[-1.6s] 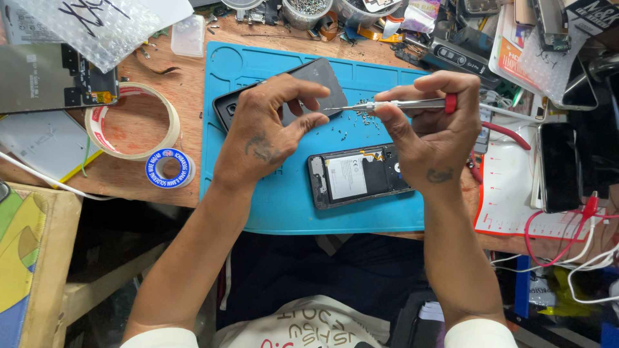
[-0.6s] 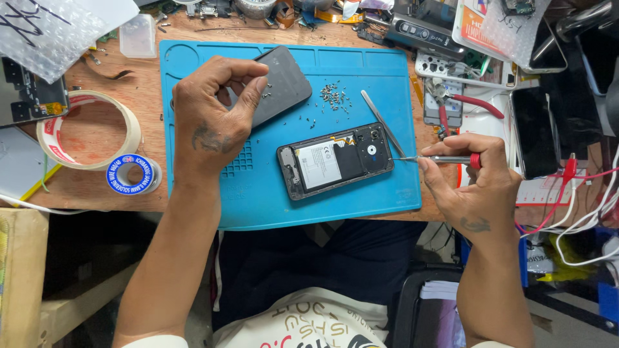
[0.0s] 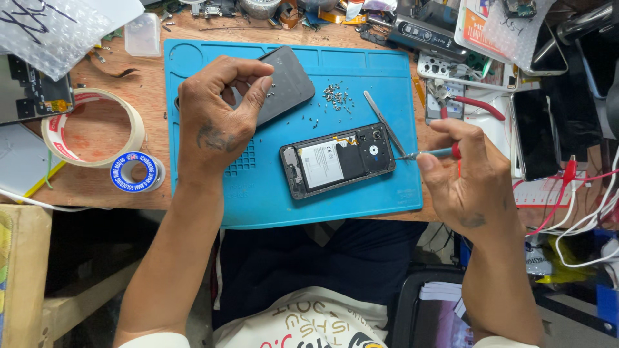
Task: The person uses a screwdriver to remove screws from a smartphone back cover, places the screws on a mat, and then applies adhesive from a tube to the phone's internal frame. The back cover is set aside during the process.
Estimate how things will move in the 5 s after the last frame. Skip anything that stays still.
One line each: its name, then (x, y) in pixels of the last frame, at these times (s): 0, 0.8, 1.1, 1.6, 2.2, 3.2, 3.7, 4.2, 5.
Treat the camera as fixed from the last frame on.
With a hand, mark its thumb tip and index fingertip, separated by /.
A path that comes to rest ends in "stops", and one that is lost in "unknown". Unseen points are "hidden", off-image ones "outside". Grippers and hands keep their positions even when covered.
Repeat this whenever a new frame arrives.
silver screwdriver with red cap: (433, 154) (434, 156) (437, 154) (432, 154) (369, 107) (320, 90) (345, 87) (348, 92) (350, 93)
left hand: (269, 81)/(270, 72) (268, 79)/(269, 73) (267, 79)/(268, 72) (264, 76)/(265, 70) (246, 64)/(247, 58) (256, 73)/(259, 65) (282, 100)/(276, 78) (288, 101)/(283, 93) (286, 102)/(285, 97)
right hand: (421, 155)/(443, 127) (414, 142)/(437, 138) (422, 149)/(446, 142) (408, 156)/(440, 138) (345, 108)/(382, 98) (311, 96)/(336, 84) (329, 88)/(363, 78) (334, 95)/(369, 83) (332, 94)/(370, 81)

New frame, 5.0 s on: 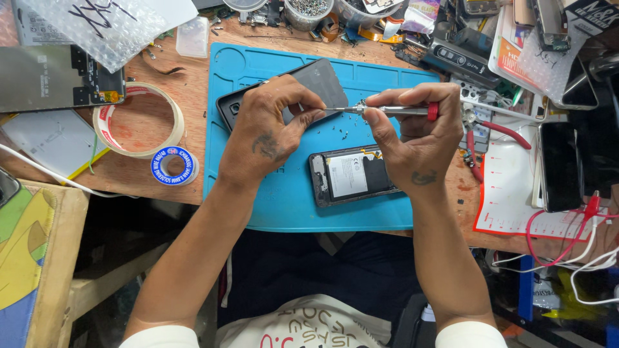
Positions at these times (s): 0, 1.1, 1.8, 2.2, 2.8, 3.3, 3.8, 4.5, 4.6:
silver screwdriver with red cap: (387, 110) (452, 146) (464, 181) (456, 176) (453, 174) (455, 172) (453, 171) (368, 118) (358, 109)
left hand: (323, 113)/(323, 109) (326, 110)/(322, 90) (318, 98)/(318, 91) (318, 98)/(317, 91) (317, 93)/(318, 90) (316, 93)/(317, 90) (312, 90)/(315, 88) (296, 78)/(300, 68) (296, 78)/(300, 68)
right hand: (370, 110)/(408, 101) (431, 147)/(478, 133) (446, 179)/(479, 166) (435, 173)/(470, 154) (448, 158)/(458, 158) (440, 158)/(462, 158) (430, 171)/(463, 153) (350, 120)/(383, 112) (340, 110)/(372, 102)

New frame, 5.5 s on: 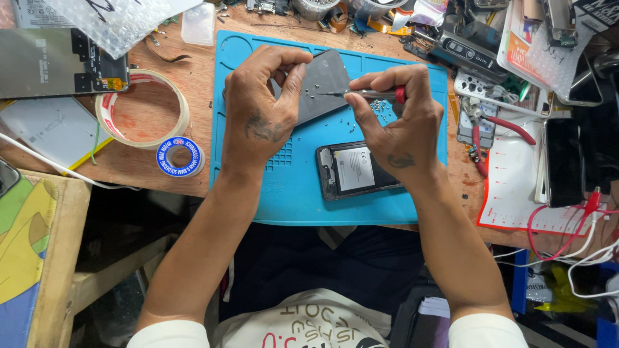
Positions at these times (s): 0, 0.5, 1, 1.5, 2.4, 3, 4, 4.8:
silver screwdriver with red cap: (368, 94) (396, 89) (399, 90) (397, 93) (490, 184) (470, 183) (466, 183) (483, 122)
left hand: (303, 65)/(309, 58) (331, 102)/(329, 95) (336, 102)/(332, 99) (336, 107)/(334, 101) (341, 97)/(332, 70) (335, 89)/(328, 72) (330, 81)/(327, 72) (367, 113)/(370, 107)
right hand: (350, 96)/(381, 85) (381, 88)/(418, 79) (382, 89)/(421, 81) (377, 91)/(416, 80) (469, 180)/(510, 166) (450, 185)/(480, 171) (453, 183)/(479, 162) (475, 128)/(493, 134)

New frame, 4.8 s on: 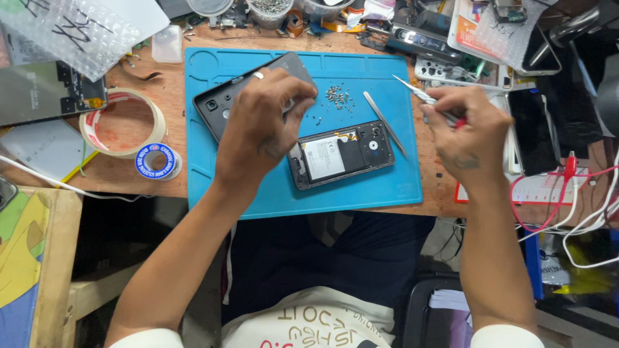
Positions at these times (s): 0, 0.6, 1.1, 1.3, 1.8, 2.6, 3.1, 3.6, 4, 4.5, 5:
silver screwdriver with red cap: (428, 100) (416, 99) (416, 98) (416, 97) (415, 95) (411, 99) (412, 100) (417, 99) (408, 101) (407, 125) (407, 125)
opened smartphone with exposed battery: (340, 156) (340, 156) (340, 156) (340, 156) (340, 156) (341, 152) (346, 150) (348, 141) (293, 127) (329, 160) (339, 162)
metal tweezers: (385, 125) (385, 125) (385, 125) (385, 125) (385, 125) (385, 125) (385, 125) (385, 125) (396, 105) stops
left hand: (311, 100)/(313, 94) (356, 120)/(351, 123) (360, 122)/(358, 120) (363, 122)/(360, 120) (361, 123)/(363, 115) (370, 175)/(350, 126) (363, 179)/(364, 128) (361, 132)/(352, 124) (290, 104)/(281, 108) (321, 163)/(309, 156) (305, 175)/(304, 167)
right hand: (424, 106)/(439, 109) (407, 107)/(415, 105) (406, 106)/(413, 104) (406, 106)/(413, 102) (407, 105)/(413, 101) (409, 107)/(419, 102) (410, 107)/(423, 99) (390, 131)/(401, 120) (395, 112)/(404, 108) (357, 214)/(364, 136) (356, 202)/(352, 134)

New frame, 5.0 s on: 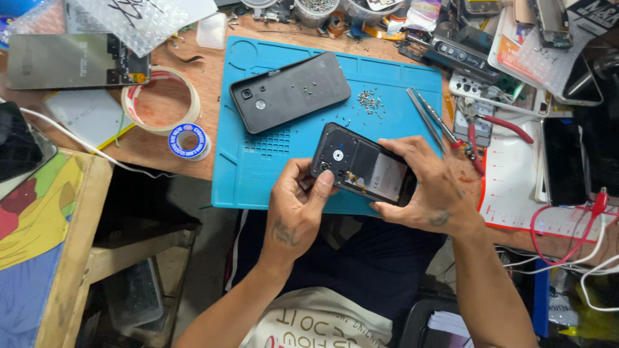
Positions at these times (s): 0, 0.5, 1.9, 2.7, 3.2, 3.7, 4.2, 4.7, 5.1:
left hand: (330, 174)/(329, 166) (311, 174)/(308, 154) (261, 137)/(250, 112) (266, 135)/(250, 114) (265, 133)/(247, 112) (267, 131)/(234, 106) (269, 133)/(264, 127) (276, 135)/(279, 124) (276, 135)/(280, 125)
right hand: (375, 208)/(381, 139) (377, 204)/(371, 141) (327, 74)/(338, 47) (314, 116)/(312, 64) (319, 116)/(312, 65) (319, 77)/(317, 51) (324, 60)/(317, 54) (321, 59)/(317, 53) (337, 90)/(322, 63)

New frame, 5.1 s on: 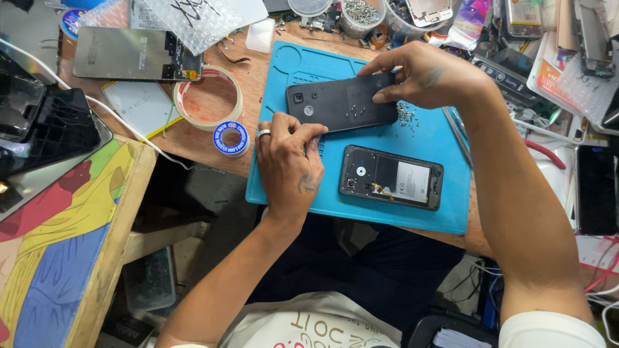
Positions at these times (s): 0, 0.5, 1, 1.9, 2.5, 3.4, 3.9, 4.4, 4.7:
dark grey phone back cover: (342, 103) (349, 102) (412, 27) (403, 0) (467, 116) (424, 149) stops
black phone case: hidden (344, 108) (344, 104) (341, 104) (316, 86) (288, 101) stops
left hand: (319, 139)/(325, 131) (319, 138)/(329, 129) (312, 135)/(310, 130) (313, 140)/(310, 128) (306, 125)/(305, 121) (332, 152)/(327, 143) (333, 131)/(329, 128) (338, 148)/(343, 127) (336, 145)/(346, 129)
right hand: (377, 101)/(364, 75) (380, 93)/(365, 67) (439, 35)/(434, 6) outside (488, 137)/(511, 118) (406, 131)/(427, 108) (379, 110)/(386, 97) (378, 132)/(396, 104) (389, 129)/(392, 116)

